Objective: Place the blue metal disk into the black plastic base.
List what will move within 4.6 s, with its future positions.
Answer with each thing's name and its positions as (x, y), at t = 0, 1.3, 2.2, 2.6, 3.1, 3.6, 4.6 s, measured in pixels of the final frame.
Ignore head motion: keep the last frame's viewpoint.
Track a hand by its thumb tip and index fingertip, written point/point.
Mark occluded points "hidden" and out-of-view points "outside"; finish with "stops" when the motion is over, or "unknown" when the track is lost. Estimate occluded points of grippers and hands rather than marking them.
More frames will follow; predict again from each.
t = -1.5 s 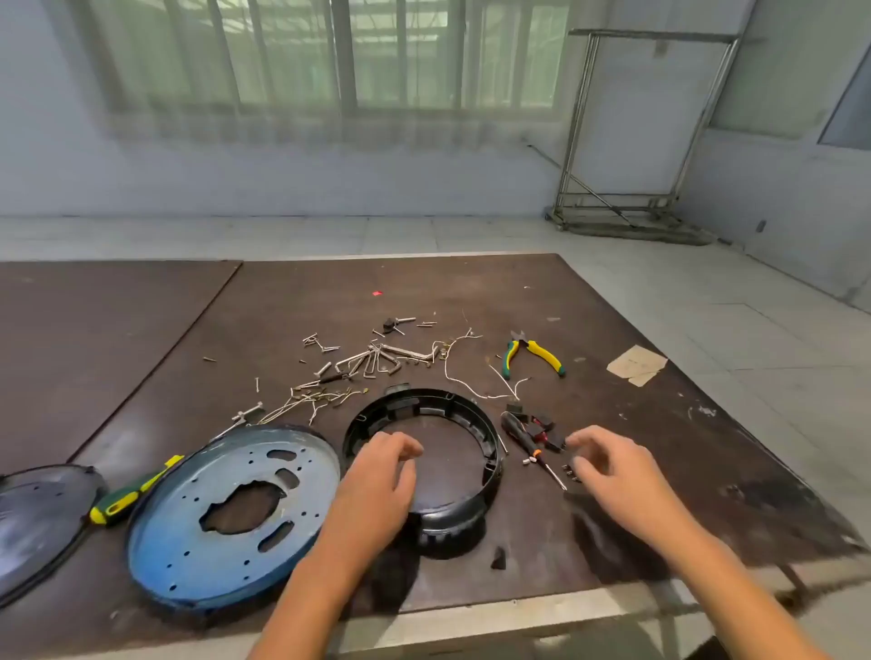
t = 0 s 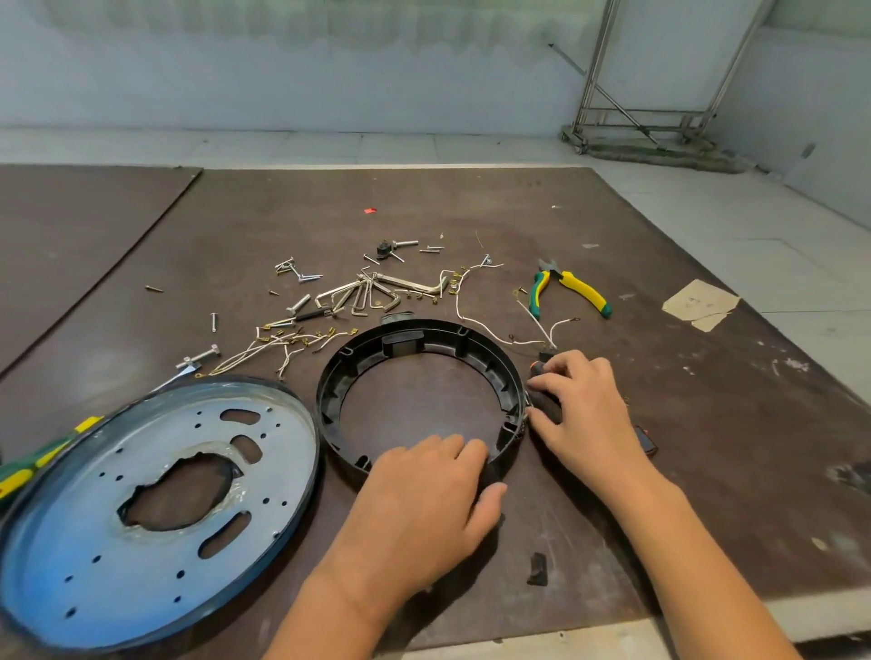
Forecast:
black plastic ring base: (422, 406) (398, 337) (454, 354) (472, 344) (478, 357) (462, 358) (441, 298)
long silver screw: hidden (538, 329) (652, 306) (659, 300) (668, 291) (626, 294) hidden
left hand: (507, 478)/(487, 465) (332, 337)/(348, 296) (350, 378)/(367, 308) (393, 400)/(392, 352) (481, 447)/(460, 312) (504, 408)/(493, 299) (445, 397)/(497, 357)
right hand: (525, 409)/(527, 383) (556, 340)/(551, 325) (593, 294)/(593, 324) (646, 280)/(618, 289) (572, 320)/(625, 302) (531, 351)/(586, 312) (514, 357)/(500, 369)

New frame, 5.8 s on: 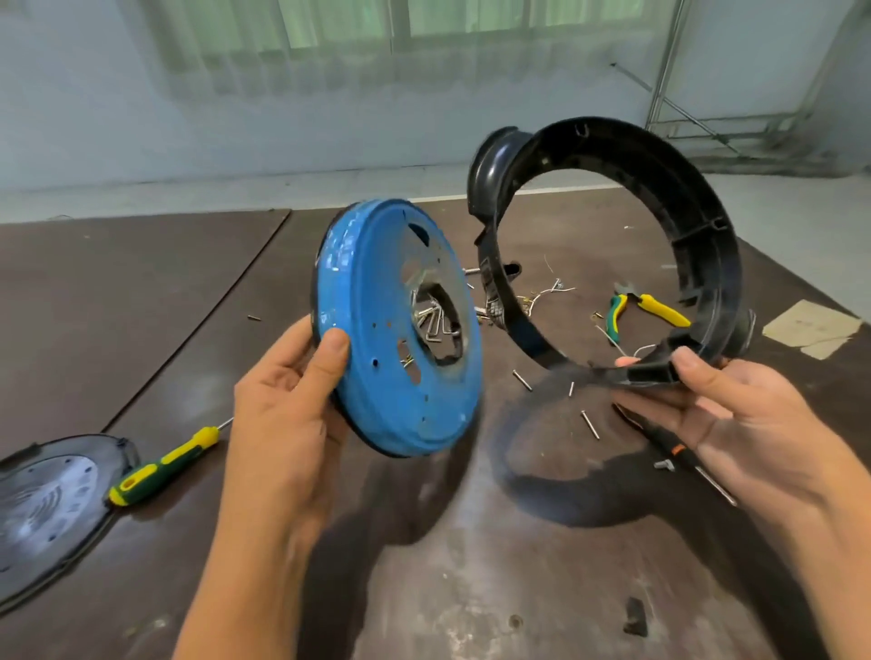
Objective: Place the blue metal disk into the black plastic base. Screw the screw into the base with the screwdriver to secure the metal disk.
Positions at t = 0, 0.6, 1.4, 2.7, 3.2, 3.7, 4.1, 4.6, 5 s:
black plastic ring base: (608, 252) (613, 249) (532, 353) (478, 462) stops
blue metal disk: (401, 328) (432, 325) (433, 266) (536, 300) (509, 306) (537, 317) (498, 359) (477, 400) (484, 412)
long silver screw: hidden hidden hidden (619, 426) (720, 337) (738, 343) (694, 362) (626, 388) (658, 378)
left hand: (344, 336)/(360, 305) (394, 348)/(406, 323) (428, 375)/(426, 322) (507, 428)/(514, 411) (497, 425)/(506, 413) (498, 424)/(513, 412) (519, 475)/(520, 424) (508, 516)/(563, 441) (497, 526)/(563, 445)
right hand: (670, 356)/(633, 355) (666, 356)/(629, 362) (583, 408)/(599, 385) (560, 475)/(568, 452) (677, 342)/(656, 354) (653, 360)/(693, 349) (610, 385)/(654, 366) (565, 458)/(578, 398) (662, 358)/(655, 416)

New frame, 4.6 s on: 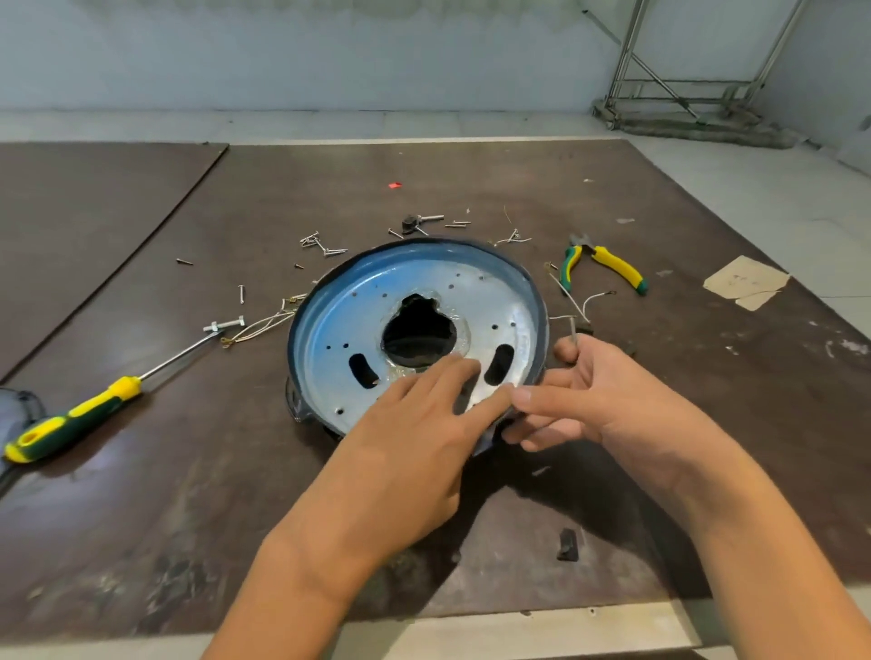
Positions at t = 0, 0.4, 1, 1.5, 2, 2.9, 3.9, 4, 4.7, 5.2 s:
black plastic ring base: (411, 395) (411, 395) (411, 395) (411, 395) (411, 395) (411, 395) (433, 401) (434, 401) (423, 400) (417, 397)
blue metal disk: (418, 337) (424, 351) (428, 361) (429, 359) (430, 360) (426, 324) (439, 334) (435, 338) (427, 362) (415, 369)
long silver screw: (573, 329) (605, 320) (551, 352) (513, 388) (514, 411) hidden hidden hidden hidden hidden
left hand: (451, 458)/(508, 383) (440, 468)/(508, 387) (495, 452)/(515, 402) (489, 446)/(500, 425) (504, 440)/(502, 422) (482, 431)/(508, 365) (466, 443)/(523, 405) (466, 455)/(518, 406) (481, 471)/(523, 404) (477, 485)/(502, 426)
right hand: (509, 398)/(526, 342) (609, 299)/(598, 357) (561, 357)/(526, 347) (520, 389)/(516, 383) (506, 389)/(501, 383) (537, 382)/(520, 354) (536, 409)/(533, 397) (537, 409)/(530, 396) (554, 403)/(513, 397) (539, 404)/(507, 371)

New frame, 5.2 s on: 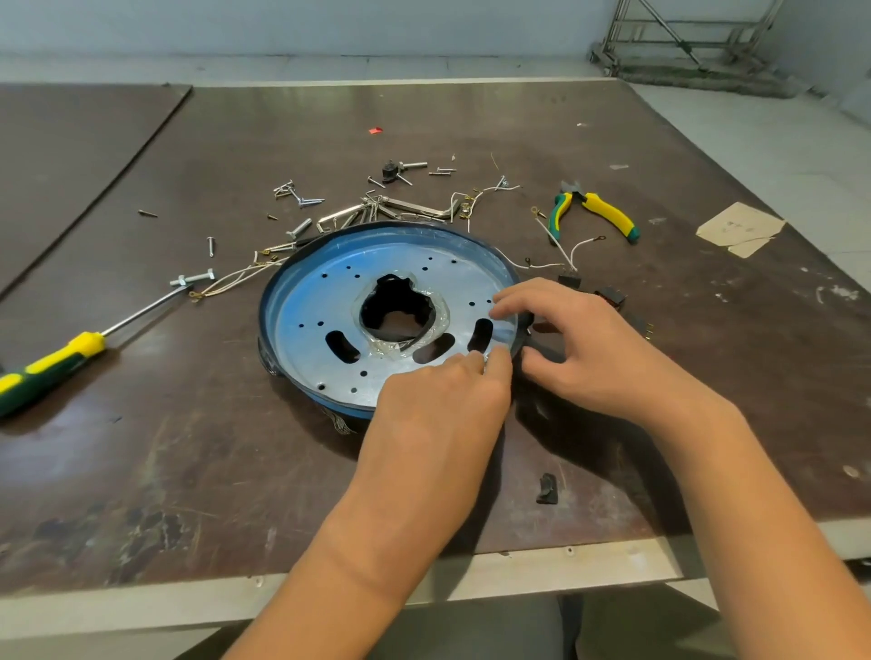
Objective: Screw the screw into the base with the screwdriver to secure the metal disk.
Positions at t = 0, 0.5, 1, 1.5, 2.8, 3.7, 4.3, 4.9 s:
black plastic ring base: (392, 343) (391, 341) (430, 342) (439, 345) stops
blue metal disk: (392, 317) (391, 314) (424, 315) (432, 317) stops
left hand: (457, 432)/(482, 373) (463, 396)/(467, 382) (425, 412)/(432, 396) (453, 416)/(449, 387) (466, 413)/(455, 386) (471, 409)/(471, 375) (464, 412)/(464, 370) (452, 407)/(449, 379)
right hand: (522, 351)/(489, 317) (518, 357)/(491, 330) (512, 403)/(472, 344) (486, 337)/(468, 337) (441, 384)/(460, 390) (439, 385)/(455, 401) (437, 386)/(450, 398) (444, 396)/(460, 402)

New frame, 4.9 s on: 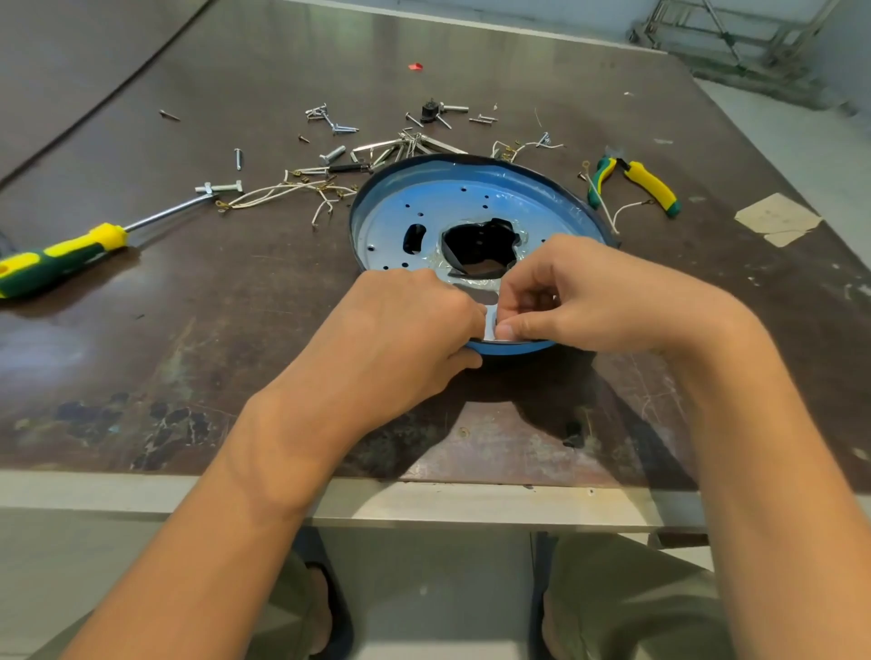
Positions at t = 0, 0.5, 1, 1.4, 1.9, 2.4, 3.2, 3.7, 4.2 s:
blue metal disk: (482, 252) (482, 252) (478, 253) (478, 252) (471, 248) (478, 250) (480, 247) (470, 239) (485, 232)
left hand: (494, 341)/(490, 316) (496, 342)/(495, 316) (495, 340)/(492, 313) (499, 339)/(484, 317) (502, 335)/(499, 310) (503, 338)/(501, 323) (493, 323)/(509, 305) (486, 303)/(484, 292) (491, 313)/(488, 307)
right hand: (487, 329)/(502, 338) (478, 324)/(517, 342) (475, 326)/(501, 340) (488, 333)/(488, 337) (482, 307)/(499, 317) (493, 328)/(491, 335) (488, 293)/(501, 328) (521, 321)/(501, 304) (530, 334)/(514, 330)

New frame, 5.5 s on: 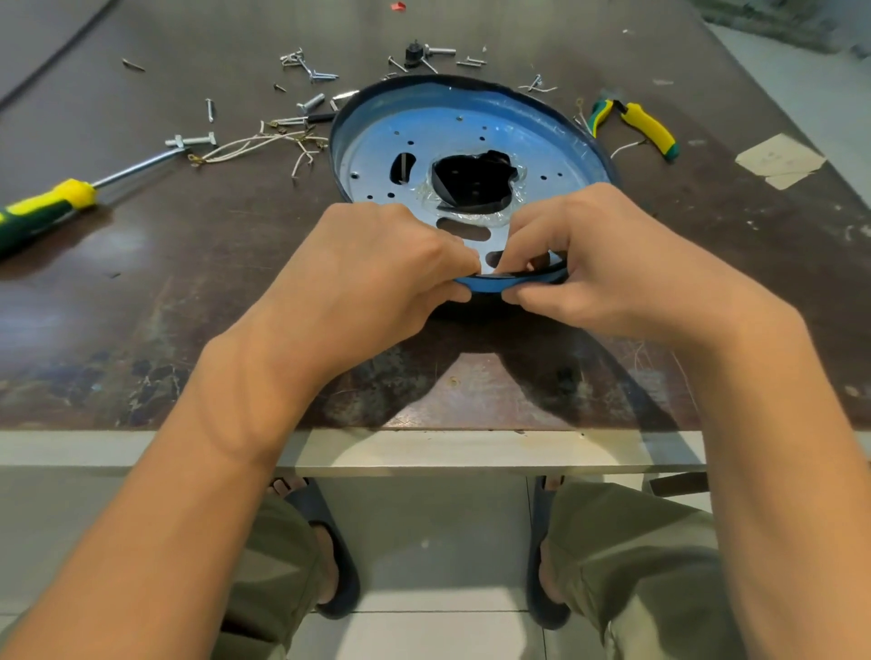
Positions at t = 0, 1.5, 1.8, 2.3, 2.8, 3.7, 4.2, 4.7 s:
blue metal disk: (474, 185) (457, 191) (459, 191) (459, 193) (458, 193) (462, 193) stops
black and orange screwdriver: hidden hidden hidden hidden hidden (627, 241) (609, 216) (626, 93)
left hand: (468, 272)/(469, 262) (453, 278)/(462, 274) (456, 284)/(471, 271) (458, 280)/(470, 260) (457, 286)/(453, 270) (453, 292)/(498, 256) (472, 302)/(491, 275) (469, 301)/(466, 288)
right hand: (505, 289)/(492, 286) (488, 246)/(469, 257) (463, 273)/(465, 277) (447, 261)/(486, 281) (448, 263)/(503, 279) (542, 150)/(545, 162) (602, 230)/(610, 204) (630, 126)/(624, 11)

